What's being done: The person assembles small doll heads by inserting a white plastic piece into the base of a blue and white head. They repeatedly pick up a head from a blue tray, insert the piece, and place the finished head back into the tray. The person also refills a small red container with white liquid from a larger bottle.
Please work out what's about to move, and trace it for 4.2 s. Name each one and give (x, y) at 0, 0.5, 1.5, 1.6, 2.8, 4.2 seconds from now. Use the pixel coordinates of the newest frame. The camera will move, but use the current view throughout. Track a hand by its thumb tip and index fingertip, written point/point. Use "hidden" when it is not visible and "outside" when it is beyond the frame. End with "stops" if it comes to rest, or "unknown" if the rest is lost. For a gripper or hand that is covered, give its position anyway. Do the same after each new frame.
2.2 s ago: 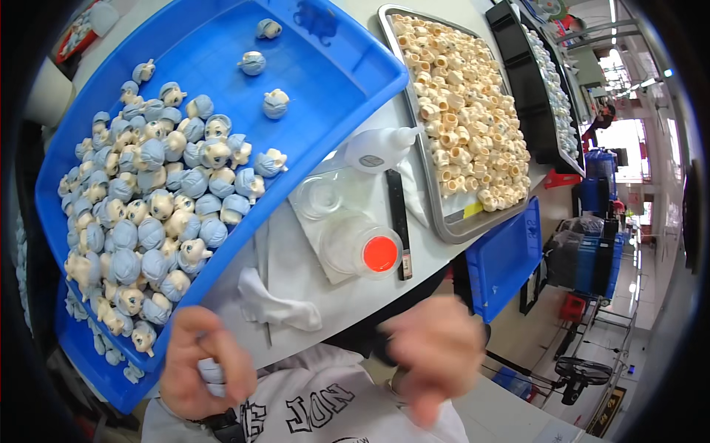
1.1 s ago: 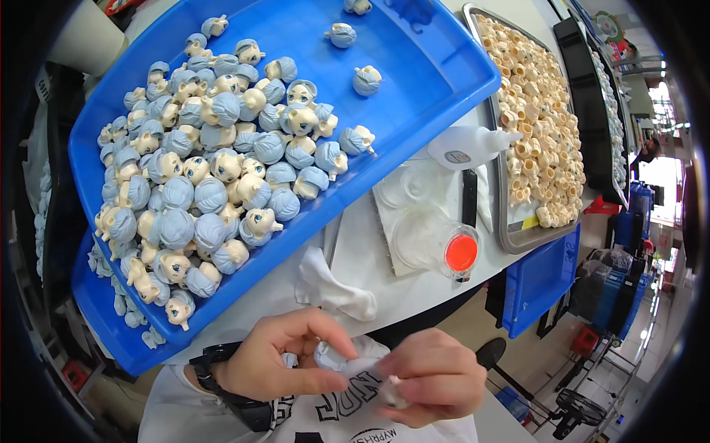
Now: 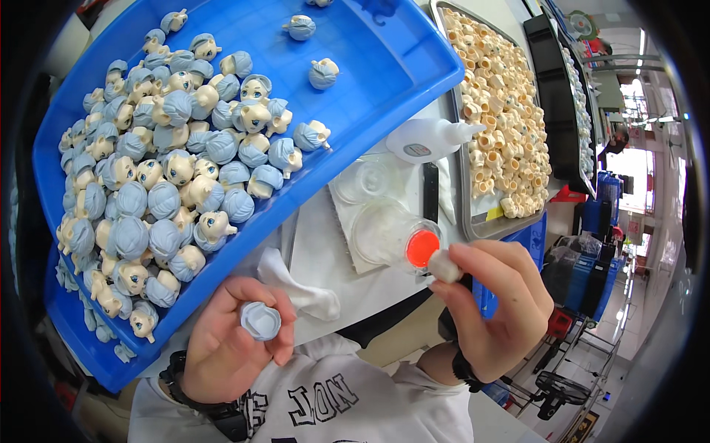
light blue doll hair cap: (261, 321) (291, 345) (298, 344) (298, 344) (310, 365) (173, 275)
light blue doll hair cap: (254, 341) (255, 327) (257, 330) (257, 329) (267, 349) (290, 329)
cream doll face piece: (445, 266) (432, 255) (432, 262) (434, 262) (324, 361) (186, 263)
left hand: (234, 330)/(267, 294) (294, 371)/(276, 315) (288, 371)/(294, 318) (288, 370)/(294, 318) (297, 366)/(306, 307) (277, 344)/(294, 306)
right hand: (444, 282)/(465, 248) (432, 279)/(442, 242) (423, 283)/(452, 256) (424, 283)/(452, 256) (298, 385)/(317, 339) (484, 201)/(494, 183)

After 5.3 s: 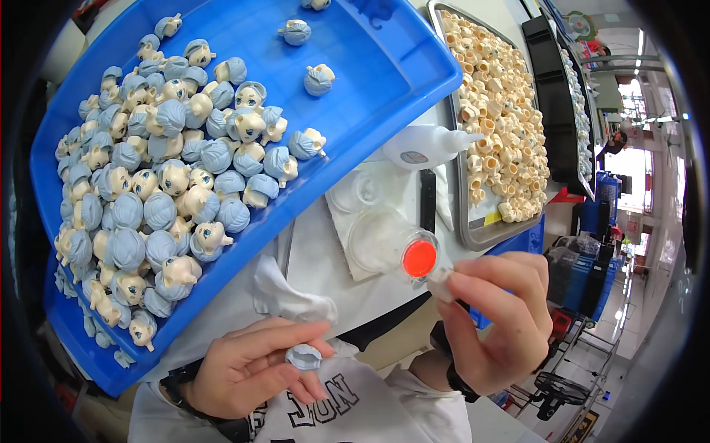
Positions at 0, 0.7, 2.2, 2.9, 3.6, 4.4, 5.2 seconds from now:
cream doll face piece: (442, 285) (431, 259) (381, 351) (318, 363) (318, 356) hidden hidden
left hand: (295, 374)/(320, 331) (295, 380)/(307, 336) (299, 381)/(301, 330) (292, 372)/(300, 324) (292, 363)/(301, 314) outside/(135, 402) (131, 353)/(70, 295)
right hand: (444, 300)/(459, 279) (432, 279)/(440, 253) (391, 345)/(406, 341) (314, 382)/(314, 346) (309, 364)/(315, 336) (236, 263)/(226, 182) (277, 368)/(264, 359)

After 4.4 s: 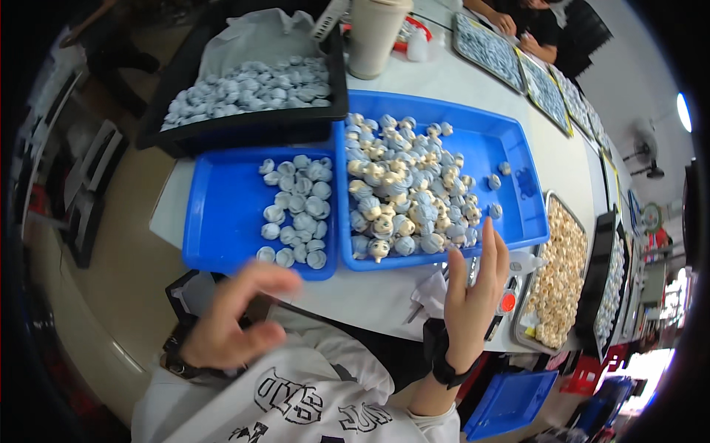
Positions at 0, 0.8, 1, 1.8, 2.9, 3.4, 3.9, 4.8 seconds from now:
bunch of light blue doll hair caps: hidden (271, 223) (271, 223) (261, 241) (251, 225) (404, 323) (443, 309) (430, 300)
white plastic glue bottle: (521, 264) (521, 264) (521, 264) (521, 264) (521, 264) (521, 264) (521, 264) (535, 327)
left hand: (290, 333)/(294, 281) (270, 261)/(269, 185) (265, 256)/(266, 192) (259, 257)/(258, 223) (246, 231)/(254, 203) (399, 314)/(414, 318) (418, 317)/(423, 323) (402, 324)/(421, 309)
right hand: (453, 253)/(483, 222) (377, 344)/(381, 330) (376, 345)/(380, 332) (378, 342)/(379, 332) (375, 344)/(376, 333) (387, 336)/(415, 307) (446, 361)/(482, 345) (527, 335)/(540, 324)

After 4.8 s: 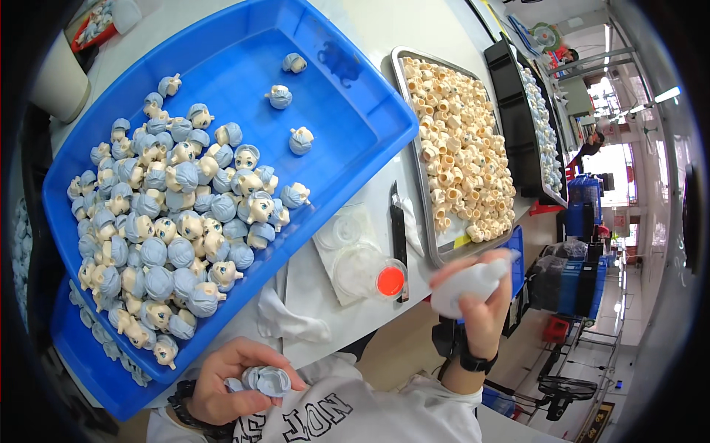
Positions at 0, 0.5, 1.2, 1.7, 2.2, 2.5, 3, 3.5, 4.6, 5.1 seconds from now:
bunch of light blue doll hair caps: (261, 381) (273, 376) (273, 375) stops
white plastic glue bottle: (466, 288) (438, 320) (443, 323) (444, 323) (444, 323) (442, 322) (442, 323) (441, 323) (438, 321) (435, 320)
left hand: (265, 399)/(278, 360) (274, 395)/(293, 354) (274, 392)/(295, 352) (272, 390)/(297, 353) (276, 387)/(297, 354) stops
right hand: (458, 297)/(474, 262) (432, 337)/(436, 297) (439, 336)/(443, 299) (440, 337)/(443, 300) (439, 336)/(444, 299) (437, 336)/(442, 301) (436, 336)/(443, 300) (435, 336)/(442, 300) (433, 334)/(443, 298) (425, 332)/(438, 295)

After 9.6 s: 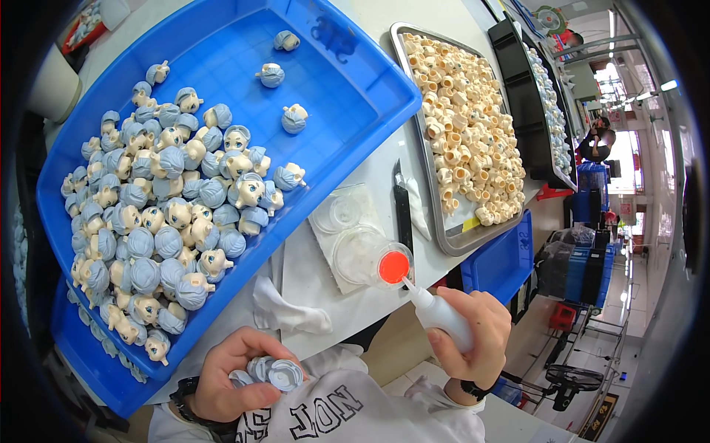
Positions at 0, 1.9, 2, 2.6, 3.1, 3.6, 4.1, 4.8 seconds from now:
bunch of light blue doll hair caps: hidden (262, 369) (262, 369) (277, 391) (278, 388) (278, 388) (270, 384) (273, 383)
white plastic glue bottle: (443, 319) (388, 164) stops
cream doll face piece: hidden (478, 210) (479, 211) (327, 377) (358, 385) (318, 382) (418, 293) (411, 275)
right hand: (429, 328)/(447, 292) (478, 218)/(488, 204) (479, 219)/(490, 206) (315, 387)/(313, 362) (338, 409)/(344, 375) (329, 390)/(321, 375) (417, 305)/(433, 275) (416, 288)/(419, 257)

